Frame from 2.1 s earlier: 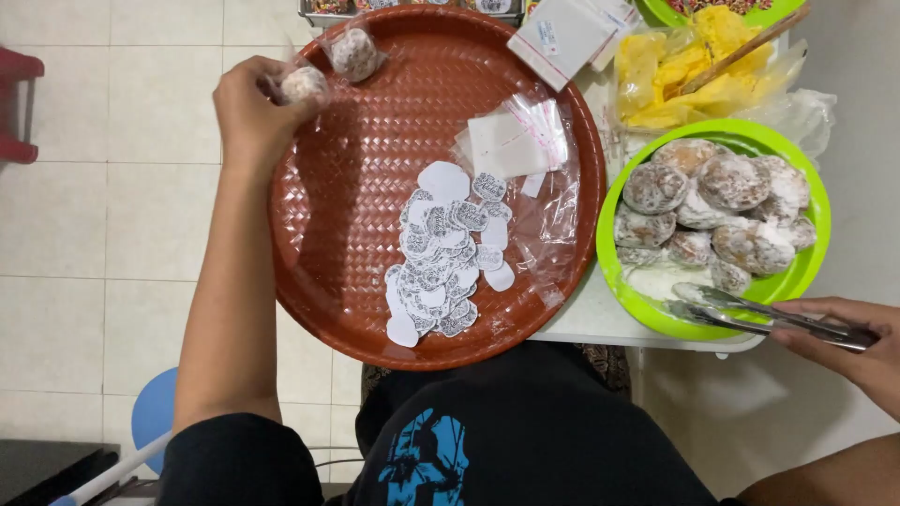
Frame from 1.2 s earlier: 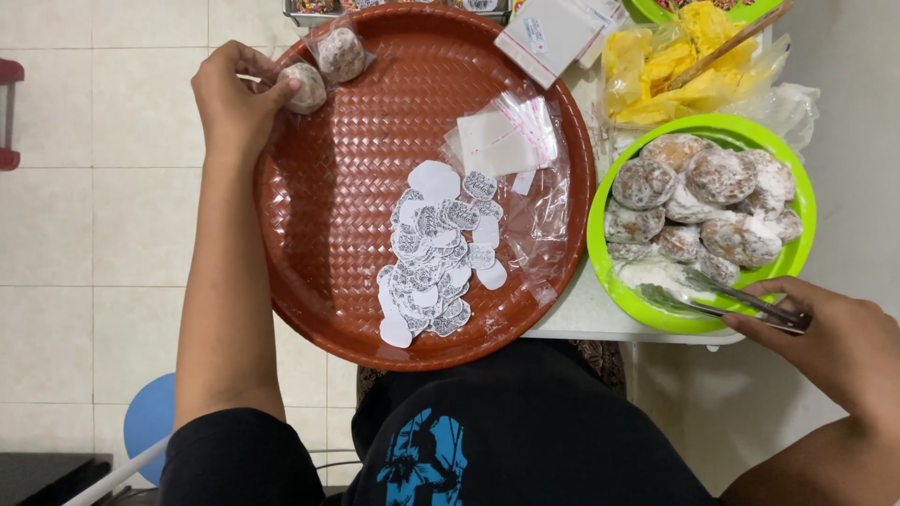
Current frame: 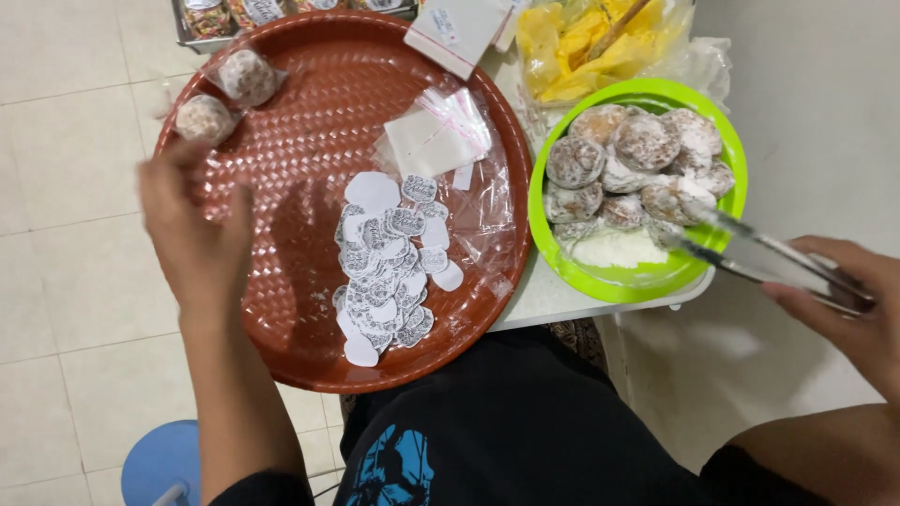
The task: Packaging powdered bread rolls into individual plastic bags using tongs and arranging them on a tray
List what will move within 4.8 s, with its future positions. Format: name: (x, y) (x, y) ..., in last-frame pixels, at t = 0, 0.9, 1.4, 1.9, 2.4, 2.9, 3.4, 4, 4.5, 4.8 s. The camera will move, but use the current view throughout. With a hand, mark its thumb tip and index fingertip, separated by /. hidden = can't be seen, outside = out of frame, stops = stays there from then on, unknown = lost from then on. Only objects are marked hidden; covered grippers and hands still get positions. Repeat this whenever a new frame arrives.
metal tongs: (766, 260) (766, 247) (764, 251) (705, 264) (704, 262) (704, 264) (701, 263) (680, 266) (678, 273) (680, 279)
small clear plastic bag: hidden hidden hidden (442, 136) (443, 131) (421, 109) (425, 126) (495, 183) (552, 210) (573, 236)
powdered bread roll: (678, 201) (676, 203) (672, 218) (623, 251) stops
left hand: (237, 181)/(208, 146) (350, 212)/(345, 196) (356, 215)/(351, 198) (412, 161)/(382, 135) (405, 122)/(401, 123) (377, 94)/(388, 88) (379, 139)/(393, 121) (474, 198)/(483, 188) (522, 221)/(528, 215) (549, 245)/(557, 227)
right hand: (765, 289)/(774, 264) (767, 268)/(786, 255) (764, 272)/(768, 255) (715, 280)/(715, 246) (710, 280)/(713, 248) (710, 283)/(713, 253) (710, 283)/(711, 252) (675, 287)/(693, 254) (690, 277)/(742, 244) (601, 275)/(611, 222)

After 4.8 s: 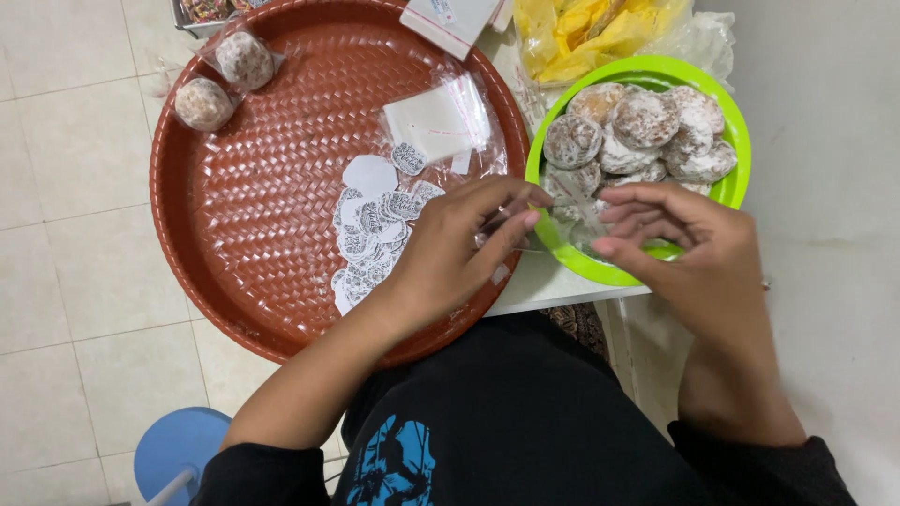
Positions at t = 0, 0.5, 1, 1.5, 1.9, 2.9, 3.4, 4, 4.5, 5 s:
small clear plastic bag: (565, 214) (547, 202) (342, 164) (471, 194) (480, 189) (458, 201) (457, 199) (361, 176) (372, 174) (370, 175)
left hand: (538, 221)/(546, 203) (510, 216)/(521, 202) (325, 184)/(323, 162) (451, 211)/(433, 173) (478, 205)/(462, 156) (431, 189)/(459, 174) (421, 181)/(420, 175) (336, 160)/(337, 162) (344, 164)/(343, 168) (344, 165)/(342, 169)
right hand: (593, 253)/(603, 199) (631, 180)/(660, 164) (521, 199)/(497, 193) (525, 171)/(520, 175) (488, 217)/(503, 176) (503, 230)/(436, 185) (566, 259)/(554, 230) (645, 267)/(675, 228) (680, 267)/(700, 233) (686, 263)/(693, 228)

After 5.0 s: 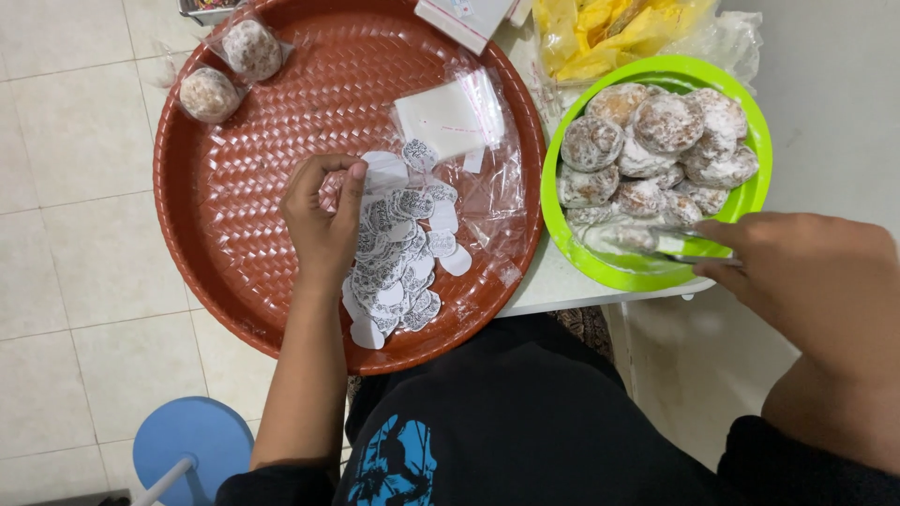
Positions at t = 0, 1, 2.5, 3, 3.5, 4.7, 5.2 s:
metal tongs: (686, 247) (675, 240) (696, 237) (669, 244) (676, 239) (712, 244) (675, 246)
right hand: (705, 270)/(714, 235) (690, 265)/(730, 268) (707, 265)/(708, 207) (686, 262)/(674, 232) (693, 254)/(675, 223) (727, 264)/(714, 225) (741, 278)/(726, 289)

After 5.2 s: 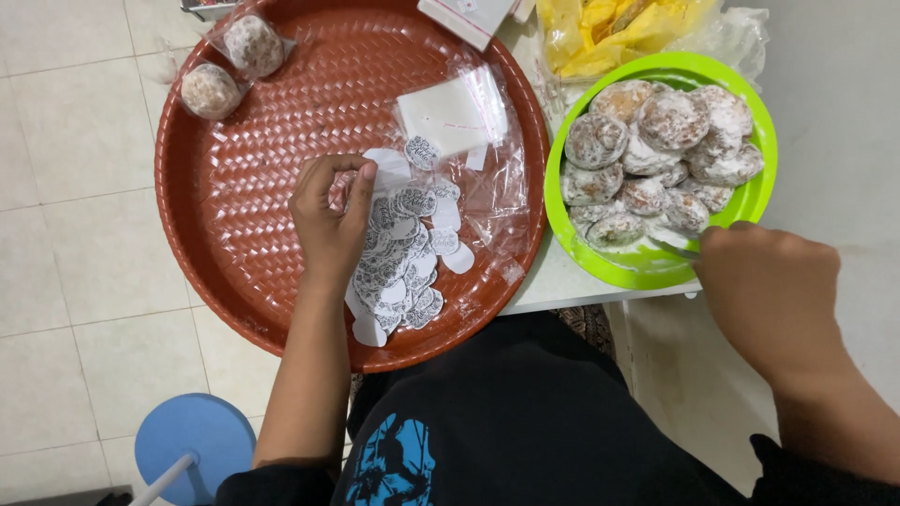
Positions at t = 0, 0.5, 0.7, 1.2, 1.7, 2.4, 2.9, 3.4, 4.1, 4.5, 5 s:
metal tongs: (681, 243) (686, 242) (690, 243) (699, 239) (708, 249) (708, 239) (728, 235) (691, 246) (722, 256) (702, 257) (700, 252)
powdered bread roll: (615, 231) (615, 231) (615, 231) (615, 232) (618, 239) (648, 228) (628, 246) stops
right hand: (747, 276)/(732, 286) (703, 257)/(754, 259) (710, 259)/(728, 260) (713, 264)/(711, 210) (726, 271)/(720, 226) (727, 263)/(730, 225) (736, 256)/(740, 218) (708, 269)/(723, 246) (731, 277)/(735, 244) (712, 280)/(717, 231) (718, 277)/(712, 228)

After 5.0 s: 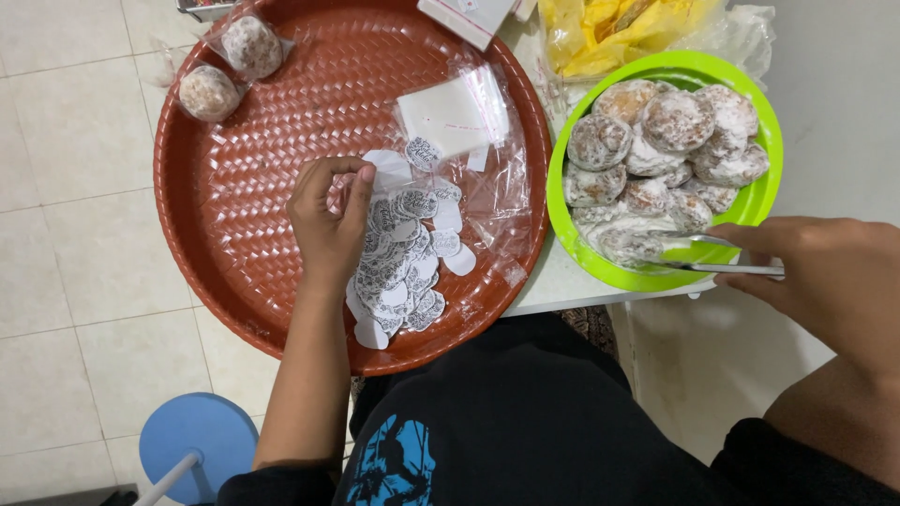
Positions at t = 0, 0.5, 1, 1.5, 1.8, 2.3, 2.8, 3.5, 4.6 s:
metal tongs: (703, 254) (727, 242) (695, 242) (700, 238) (696, 236) (728, 239) (711, 241) (683, 241) (720, 237)
right hand: (721, 280)/(716, 231) (730, 251)/(739, 247) (699, 244)/(717, 262) (700, 239)/(720, 253) (696, 239)/(725, 260) (735, 258)/(749, 237) (732, 265)/(731, 222) (708, 262)/(719, 232) (731, 262)/(734, 215)

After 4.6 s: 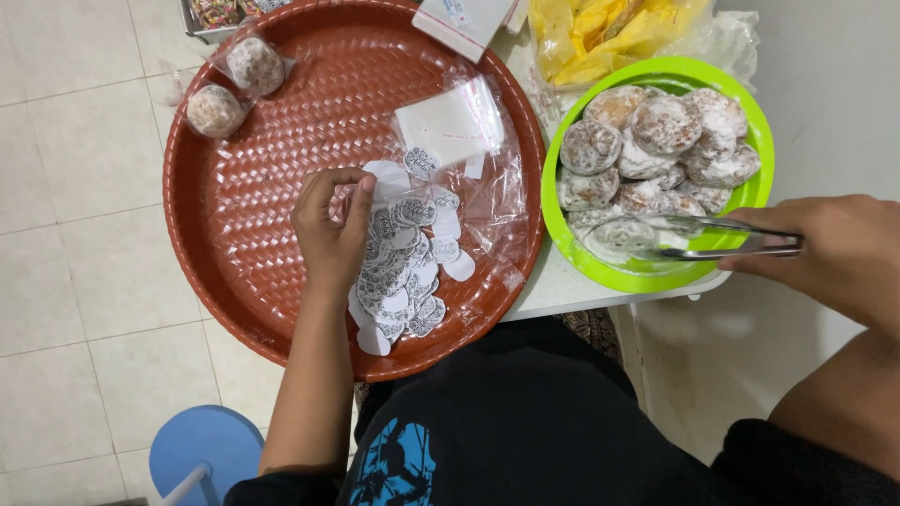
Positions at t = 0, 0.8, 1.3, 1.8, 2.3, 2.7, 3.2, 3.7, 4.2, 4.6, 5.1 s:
metal tongs: (714, 238) (736, 229) (746, 204) (771, 221) (754, 224) (747, 233) (745, 233) (786, 247) (782, 227) (771, 227) (774, 230)
powdered bread roll: (623, 238) (643, 229) (643, 203) (643, 195) stops
right hand: (726, 261)/(728, 215) (748, 249)/(745, 220) (753, 235)/(751, 180) (778, 249)/(787, 205) (765, 243)/(758, 214) (759, 258)/(758, 211) (761, 254)/(756, 214) (803, 266)/(794, 251) (791, 241)/(788, 217) (776, 246)/(770, 225) (784, 246)/(778, 214)

